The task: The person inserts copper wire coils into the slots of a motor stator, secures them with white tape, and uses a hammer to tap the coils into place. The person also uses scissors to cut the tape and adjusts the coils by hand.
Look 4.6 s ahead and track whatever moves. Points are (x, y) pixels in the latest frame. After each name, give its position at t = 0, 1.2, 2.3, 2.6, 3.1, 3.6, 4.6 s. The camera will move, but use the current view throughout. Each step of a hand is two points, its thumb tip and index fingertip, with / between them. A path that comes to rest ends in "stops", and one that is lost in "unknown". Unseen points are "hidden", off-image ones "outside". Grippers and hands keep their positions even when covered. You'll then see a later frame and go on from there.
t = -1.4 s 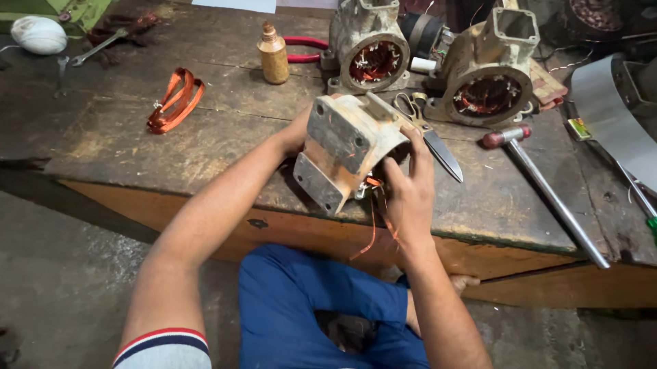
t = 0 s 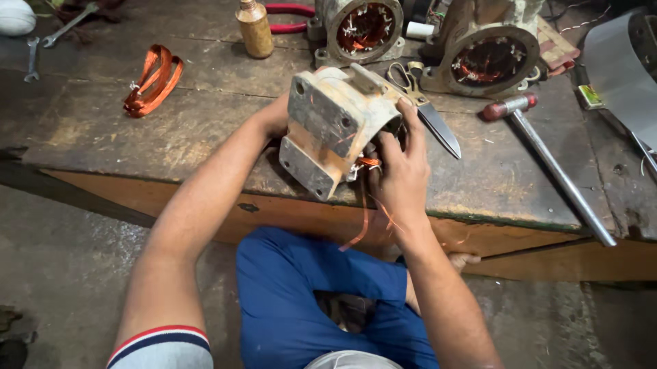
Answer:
motor stator housing: (339, 128) (338, 128) (335, 116) (331, 117) (333, 118) (333, 119) (323, 124)
long white insulation strip: (621, 82) (621, 82) (621, 82) (621, 82) (621, 82) (621, 82) (656, 118)
left hand: (327, 101)/(339, 81) (319, 95)/(333, 99) (304, 76)/(324, 87) (309, 89)/(323, 96) (310, 90)/(323, 97) (308, 87)/(321, 98) (249, 123)/(243, 111)
right hand: (374, 147)/(377, 135) (372, 151)/(377, 143) (375, 149)/(374, 139) (373, 158)/(362, 142) (371, 157)/(358, 140) (366, 172)/(364, 147) (555, 110)/(580, 80)

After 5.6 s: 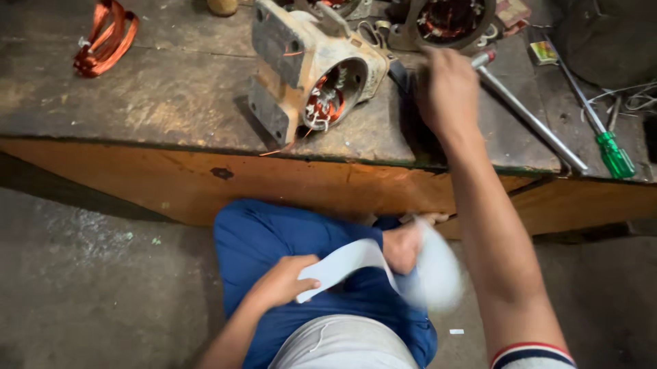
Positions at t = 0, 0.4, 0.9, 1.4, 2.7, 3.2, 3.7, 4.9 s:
brass-handled scissors: (395, 68) (416, 95) (352, 344) (421, 292) (439, 243) (523, 210) (489, 104) (489, 104)
long white insulation strip: (385, 256) (361, 264) (412, 248) (532, 193) (478, 192) (629, 171) (513, 111) (513, 111)
small white insulation piece: hidden hidden hidden hidden hidden hidden (399, 171) (370, 182)
left hand: (321, 278)/(320, 263) (310, 277)/(313, 269) (383, 256)/(391, 265) (488, 196)/(487, 197) (460, 173)/(455, 169) (505, 107)/(502, 99) (401, 156)/(393, 146) (352, 183)/(338, 169)
right hand: (423, 72)/(425, 52) (429, 121)/(440, 113) (366, 330)/(359, 321) (423, 309)/(420, 289) (417, 279)/(417, 285) (488, 257)/(491, 249) (479, 163)/(481, 153) (383, 185)/(384, 172)

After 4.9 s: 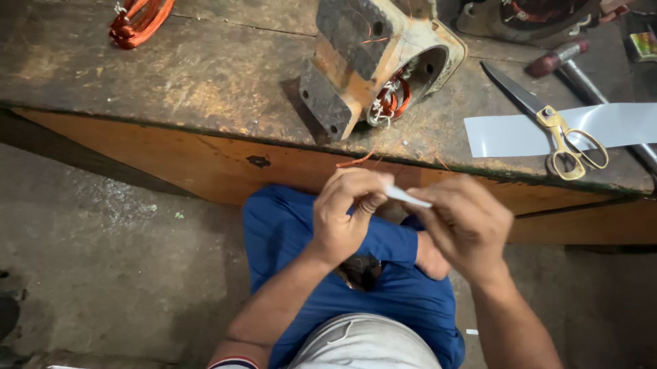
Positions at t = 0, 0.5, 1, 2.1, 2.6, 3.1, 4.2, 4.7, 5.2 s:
motor stator housing: (378, 64) (378, 64) (378, 64) (375, 59) (398, 53) (398, 51) hidden (405, 81) (386, 57)
small white insulation piece: (407, 197) (405, 78) hidden hidden hidden hidden hidden hidden hidden
left hand: (386, 196)/(373, 180) (373, 231)/(364, 208) (385, 244)/(379, 223) (306, 110)/(295, 77) (351, 118)/(357, 93) (348, 92)/(333, 87) unknown
right hand: (419, 200)/(423, 188) (415, 102)/(419, 82) (408, 83)/(419, 77) (389, 90)/(427, 35) (372, 117)/(380, 93) (374, 102)/(387, 98) (450, 101)/(449, 90) (497, 97)/(490, 69) (400, 107)/(450, 52)

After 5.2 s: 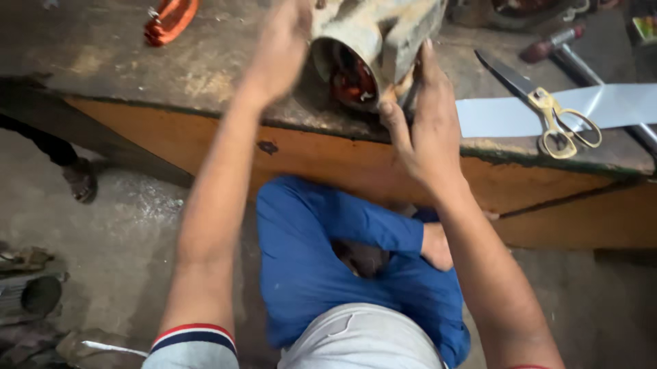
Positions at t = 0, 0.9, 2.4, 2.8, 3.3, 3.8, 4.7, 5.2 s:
motor stator housing: (372, 51) (355, 48) (364, 54) (358, 56) (354, 60) (354, 60) (360, 59) (359, 58)
red-tipped hammer: (585, 74) (585, 74) (585, 74) (585, 74) (573, 74) (530, 87) (420, 120) (407, 146)
right hand: (393, 100)/(436, 45) (388, 99)/(375, 72) (388, 104)/(397, 88) (393, 103)/(394, 87) (569, 73)/(583, 62) (622, 103)/(640, 76) (423, 148)/(387, 118) (421, 157)/(383, 132)

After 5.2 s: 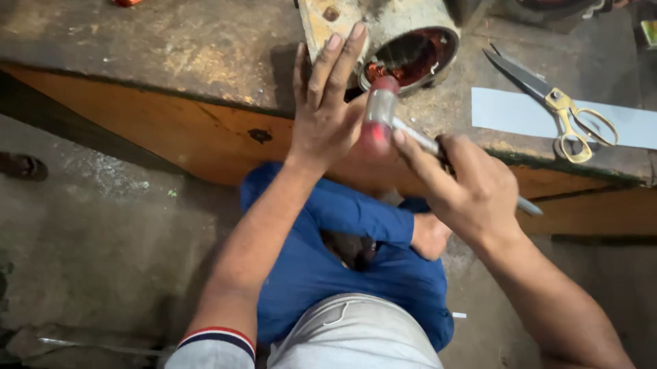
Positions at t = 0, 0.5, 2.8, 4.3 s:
motor stator housing: (382, 39) (388, 40) hidden (415, 17)
red-tipped hammer: (429, 146) (461, 119) (456, 155) (402, 116)
right hand: (438, 156)/(403, 127) (465, 136)/(444, 103) (443, 178)/(462, 139) (394, 129)/(403, 93)

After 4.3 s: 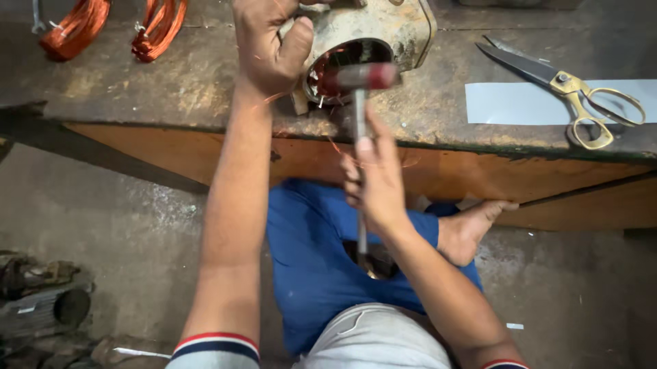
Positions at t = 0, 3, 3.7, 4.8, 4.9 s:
motor stator housing: (359, 43) hidden (350, 73) (338, 67) (338, 68)
red-tipped hammer: (360, 133) (540, 79) (539, 77) (531, 97) (531, 97)
right hand: (364, 145)/(374, 110) (543, 80)/(533, 69) (555, 83)/(546, 75) (387, 98)/(358, 78) (390, 97)/(358, 79)

